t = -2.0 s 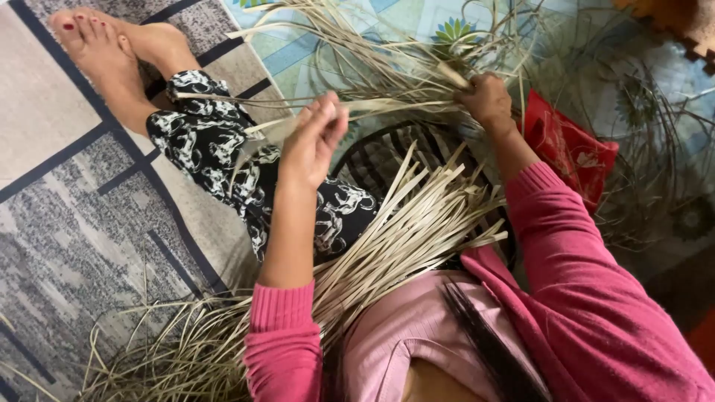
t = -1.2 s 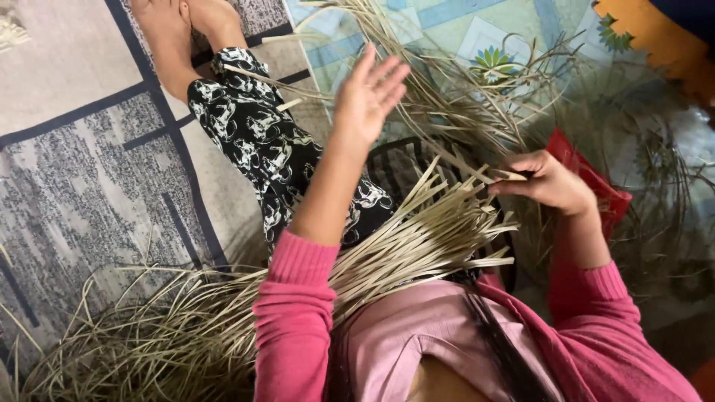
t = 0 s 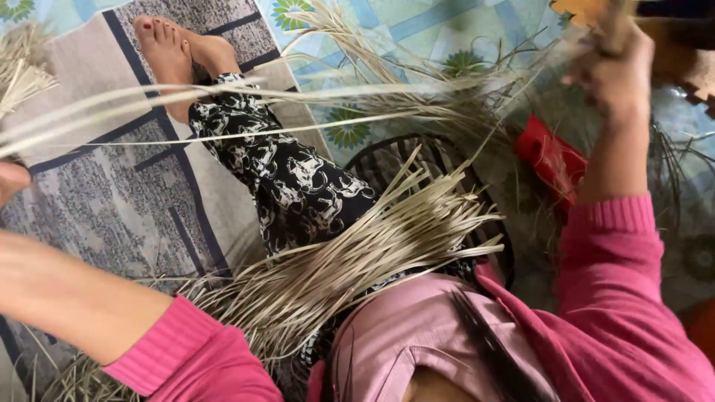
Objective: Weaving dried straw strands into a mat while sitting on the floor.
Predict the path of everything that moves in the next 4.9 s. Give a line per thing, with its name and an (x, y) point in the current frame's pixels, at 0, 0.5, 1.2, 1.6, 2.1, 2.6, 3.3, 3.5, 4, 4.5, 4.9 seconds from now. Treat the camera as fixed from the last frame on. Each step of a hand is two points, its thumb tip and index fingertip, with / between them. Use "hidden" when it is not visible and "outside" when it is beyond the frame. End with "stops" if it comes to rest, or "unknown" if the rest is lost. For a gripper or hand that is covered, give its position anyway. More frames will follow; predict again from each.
flat bamboo scraper stick: (614, 25) (371, 116) (408, 71) (372, 119) (400, 123) (428, 113) (465, 69) (462, 73) (416, 102) (443, 109) (464, 66)
small bunch of straw strands: (257, 95) (235, 115) (325, 183) (348, 169) (350, 150) (350, 150) (286, 162) (241, 261) (329, 144) (366, 135) (374, 133)
right hand: (575, 48)/(589, 10) (372, 132)/(373, 134) (400, 66)/(367, 58) (353, 125)/(327, 103) (354, 146)/(358, 125) (368, 136)/(392, 132) (418, 85)/(429, 101) (412, 89)/(425, 95) (373, 120)/(390, 124) (391, 120)/(408, 125) (414, 96)/(435, 97)

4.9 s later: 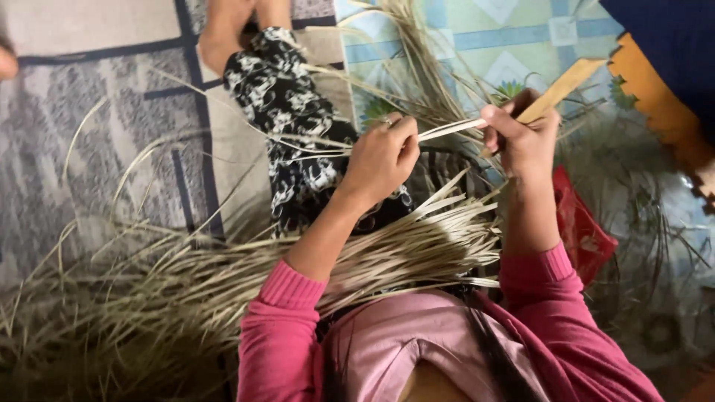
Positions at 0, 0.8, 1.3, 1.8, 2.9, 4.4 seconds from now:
flat bamboo scraper stick: (553, 96) (534, 131) (523, 129) (508, 153) (415, 121) (447, 125)
small bunch of straw strands: (436, 132) (443, 162) (437, 141) (429, 146) (353, 191) (350, 196)
left hand: (417, 137)/(409, 145) (431, 174)/(430, 169) (426, 148)/(418, 146) (414, 151)/(409, 152) (418, 162)/(413, 153) (417, 158)/(407, 165)
right hand: (487, 108)/(508, 116) (457, 142)/(478, 141) (452, 127)/(473, 130) (450, 125)/(476, 141) (400, 129)/(423, 144) (439, 132)/(435, 113)

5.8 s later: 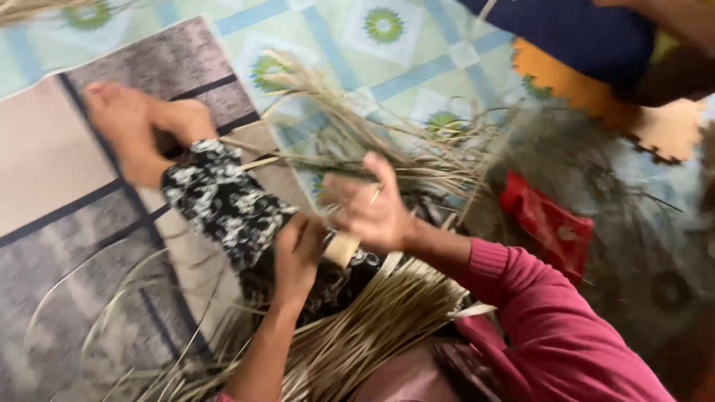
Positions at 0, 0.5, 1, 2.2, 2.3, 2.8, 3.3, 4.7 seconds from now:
flat bamboo scraper stick: (345, 243) (298, 214) (306, 211) (318, 193) (328, 170) (361, 142) (359, 176) (330, 219)
small bunch of straw strands: (322, 217) (296, 236) (306, 230) (319, 220) (327, 212) (333, 202) (326, 207) (326, 238)
left hand: (310, 220)/(322, 231) (301, 231)/(305, 247) (312, 241)/(317, 241) (328, 225)/(325, 222) (330, 222)/(327, 229) (323, 230)/(327, 231) (324, 226)/(326, 232) (338, 238)/(339, 241)
right hand: (368, 169)/(359, 182) (300, 235)/(326, 236) (295, 220)/(328, 218) (305, 192)/(302, 182) (320, 165)/(322, 168) (372, 116)/(337, 134) (346, 190)/(342, 181) (318, 227)/(339, 225)

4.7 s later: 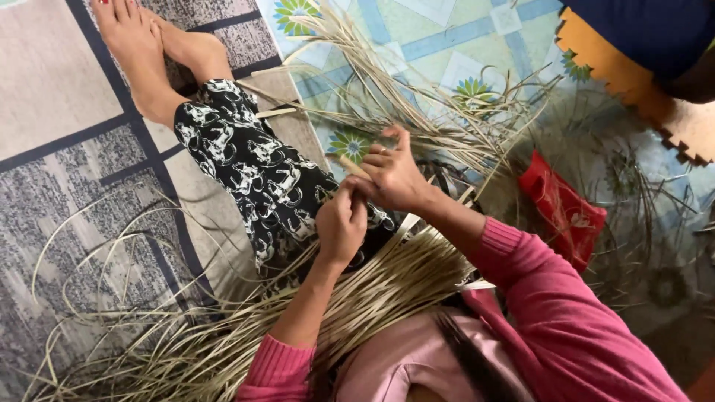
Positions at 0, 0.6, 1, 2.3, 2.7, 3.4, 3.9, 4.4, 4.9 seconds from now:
flat bamboo scraper stick: (357, 171) (408, 95) (396, 104) (317, 124) (320, 112) (321, 92) (302, 99) (343, 38) (336, 44)
small bunch of straw strands: (351, 190) (183, 201) hidden hidden hidden hidden hidden hidden hidden
small bunch of straw strands: hidden hidden hidden (329, 154) (329, 150) (330, 145) (327, 144) (341, 117) (339, 113)
left hand: (363, 191)/(364, 195) (159, 234)/(160, 216) unknown
right hand: (345, 177)/(366, 179) (416, 73)/(389, 89) (409, 78)/(387, 96) (313, 137)/(335, 137) (314, 128)/(336, 134) (311, 115)/(328, 111) (305, 113)/(318, 122) (331, 56)/(324, 30) (353, 27)/(314, 55)

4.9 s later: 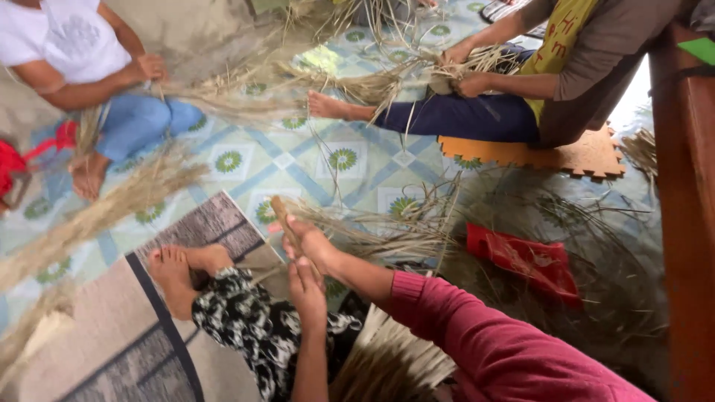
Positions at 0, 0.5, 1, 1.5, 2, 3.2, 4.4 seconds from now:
flat bamboo scraper stick: (287, 226) (257, 224) (248, 241) (231, 248) (269, 214) (255, 249) (276, 263)
small bunch of straw strands: (304, 264) (286, 280) (278, 272) (274, 274) (295, 265) (284, 277) (284, 267)
left hand: (301, 262)/(312, 262) (263, 275)/(274, 262) (263, 273)/(275, 268) (259, 271)/(273, 265) (311, 257)/(295, 249) (263, 276)/(285, 278) (286, 270)/(292, 265)
right hand: (294, 213)/(277, 236) (269, 251)/(245, 239) (352, 190)/(241, 225) (318, 328)/(246, 213) (358, 252)/(264, 220) (306, 228)/(282, 221) (295, 272)/(282, 253)

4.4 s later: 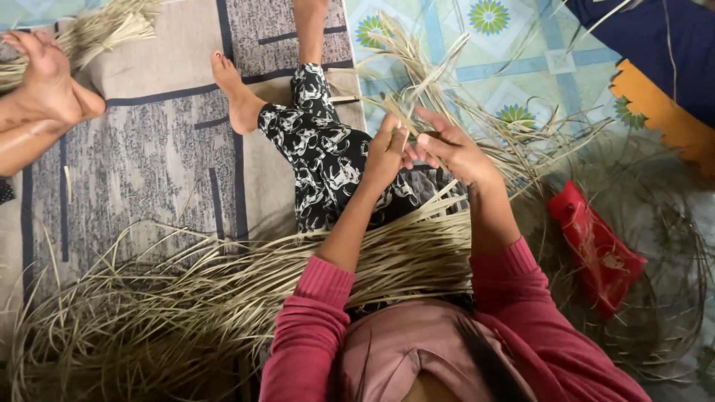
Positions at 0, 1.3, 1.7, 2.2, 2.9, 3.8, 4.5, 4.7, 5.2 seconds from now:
flat bamboo scraper stick: (399, 116) (401, 101) (517, 92) (403, 121) (426, 128) outside (382, 147) (380, 154) (378, 121)
small bunch of straw strands: (404, 125) (412, 130) (440, 127) (410, 130) (428, 139) (488, 74) (373, 150) stops
left hand: (402, 129)/(409, 128) (410, 135)/(416, 136) (413, 151)/(416, 158) (412, 137)/(413, 148) (422, 144)/(420, 161) (385, 186)/(388, 197) (369, 151)/(377, 163) (371, 158)/(381, 168) (368, 176)/(379, 186)
right hand: (419, 137)/(414, 109) (413, 116)/(408, 126) (499, 75)/(491, 77) (420, 125)/(415, 137) (439, 137)/(429, 143) outside (397, 157)/(383, 148) (394, 159)/(382, 144) (392, 138)/(389, 126)

